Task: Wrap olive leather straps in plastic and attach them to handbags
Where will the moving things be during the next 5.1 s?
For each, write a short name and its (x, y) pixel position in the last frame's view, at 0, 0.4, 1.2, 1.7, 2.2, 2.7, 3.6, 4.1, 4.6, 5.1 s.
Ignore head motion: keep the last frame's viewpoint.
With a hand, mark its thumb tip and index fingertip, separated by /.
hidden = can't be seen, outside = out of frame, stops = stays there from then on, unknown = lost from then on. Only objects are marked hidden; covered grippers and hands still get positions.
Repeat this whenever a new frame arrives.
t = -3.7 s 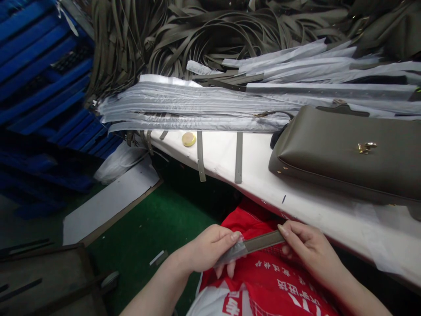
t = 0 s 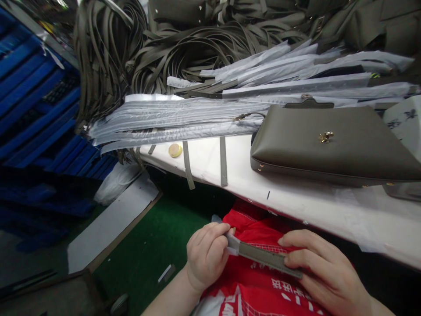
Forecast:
olive leather strap in plastic sleeve: (258, 255) (275, 247) (334, 132) hidden outside outside (394, 223) (385, 220) (357, 217) (345, 210)
olive handbag with gold clasp: (329, 145) (329, 145) (305, 153) (309, 187) (326, 218) (314, 213) (307, 205) (306, 204) (296, 203) (292, 202)
left hand: (228, 234)/(229, 247) (253, 249)/(250, 267) (314, 125)/(268, 163) unknown
right hand: (301, 259)/(291, 268) (311, 257)/(302, 262) (335, 110)/(339, 114) outside outside outside (380, 233)/(397, 222) (371, 228)/(386, 215) (336, 224)/(352, 220) (349, 224)/(354, 210)

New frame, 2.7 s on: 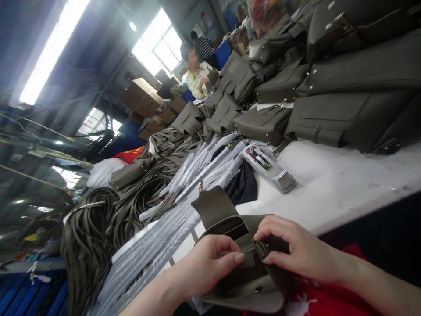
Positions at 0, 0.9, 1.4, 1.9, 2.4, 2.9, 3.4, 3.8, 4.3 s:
olive leather strap in plastic sleeve: (246, 255) (255, 245) (254, 245) (250, 251) (244, 252) (250, 252) (251, 254) (256, 258) (264, 245)
olive handbag with gold clasp: (242, 263) (242, 257) (243, 256) (243, 257) (241, 258) (240, 254) stops
left hand: (248, 256)/(238, 266) (250, 243)/(251, 252) (254, 246)/(253, 260) (253, 258)/(254, 267) (240, 256)/(241, 247) (251, 258)/(256, 243) (253, 261)/(253, 246) (258, 263)/(262, 256) (258, 259)/(257, 251)
right hand: (270, 256)/(261, 247) (258, 255)/(255, 244) (256, 253)/(252, 242) (254, 261)/(253, 254) (254, 258)/(246, 248) (265, 253)/(255, 244) (259, 247)/(253, 249) (265, 252)/(264, 256) (277, 232)/(277, 229)

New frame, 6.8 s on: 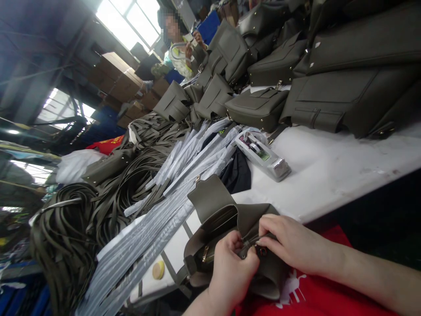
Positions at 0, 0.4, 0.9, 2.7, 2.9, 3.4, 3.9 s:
olive leather strap in plastic sleeve: (249, 241) (251, 244) (249, 239) (149, 302) (177, 263) (205, 221) (189, 184)
olive handbag with gold clasp: (236, 248) (236, 249) (235, 246) (160, 306) (183, 281) (188, 266) (209, 228)
left hand: (254, 250)/(254, 249) (258, 253)/(259, 247) (251, 240)/(252, 243) outside (153, 298)/(160, 307) (151, 282)/(169, 279) (173, 209)/(180, 222)
right hand: (263, 237)/(264, 243) (265, 239)/(268, 246) (261, 230)/(267, 236) (175, 292)/(151, 289) (204, 232)/(197, 237) (248, 169)/(240, 164) (200, 196)/(210, 197)

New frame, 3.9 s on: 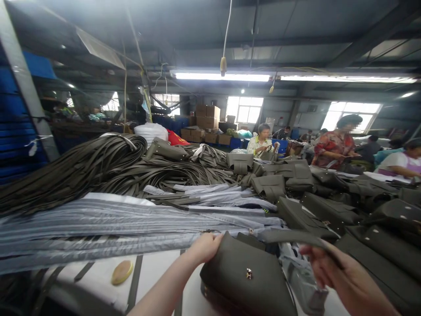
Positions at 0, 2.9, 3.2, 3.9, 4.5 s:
olive leather strap in plastic sleeve: (293, 236) hidden (281, 290) (336, 312) (310, 299)
olive handbag with gold clasp: (246, 281) hidden (265, 315) outside outside
right hand: (311, 252)/(299, 257) (271, 247)/(270, 254) (366, 277)/(351, 287) (418, 281)/(393, 294) (292, 284)/(285, 276)

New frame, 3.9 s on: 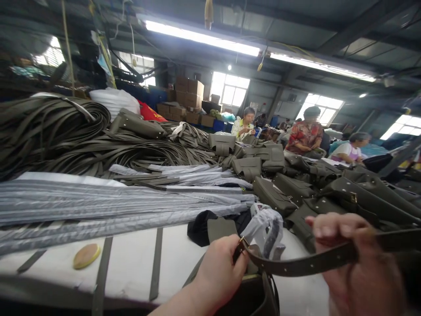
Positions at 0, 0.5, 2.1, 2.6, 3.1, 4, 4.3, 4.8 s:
olive leather strap in plastic sleeve: (296, 266) (275, 258) (277, 260) (296, 263) (299, 252) (249, 257) (242, 254) (236, 256)
olive handbag with gold clasp: (234, 285) (225, 277) (231, 274) (237, 259) (235, 259) (239, 284) (232, 285) (231, 291)
left hand: (246, 251)/(243, 263) (245, 252)/(243, 259) (241, 250)/(242, 234) (236, 250)/(238, 229) (243, 260)/(254, 259) (253, 279)/(247, 264) (231, 267)/(227, 257) (235, 276)/(230, 257)
right hand: (364, 237)/(342, 248) (263, 248)/(257, 242) (258, 247)/(257, 256) unknown

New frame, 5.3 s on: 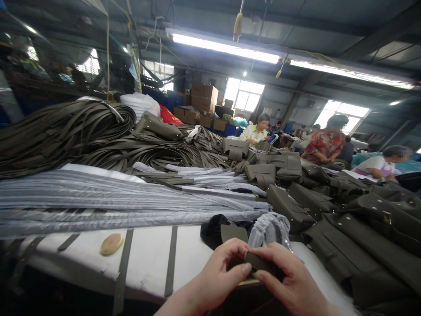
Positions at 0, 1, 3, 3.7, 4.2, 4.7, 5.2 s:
olive leather strap in plastic sleeve: (260, 261) (264, 266) (260, 258) (265, 279) (260, 286) (259, 271) (260, 275)
olive handbag with gold clasp: (250, 296) (251, 290) (247, 288) (255, 312) outside outside outside
left hand: (258, 273)/(254, 265) (266, 290)/(258, 262) (260, 275)/(260, 275) (272, 309)/(265, 286) (271, 307)/(266, 306) (265, 296)/(257, 274) (267, 295)/(255, 279)
right hand: (256, 272)/(250, 257) (269, 270)/(264, 274) (269, 276)/(266, 277) (284, 289)/(276, 296) (272, 294)/(262, 297) (272, 268)/(266, 270) (270, 273)/(266, 278)

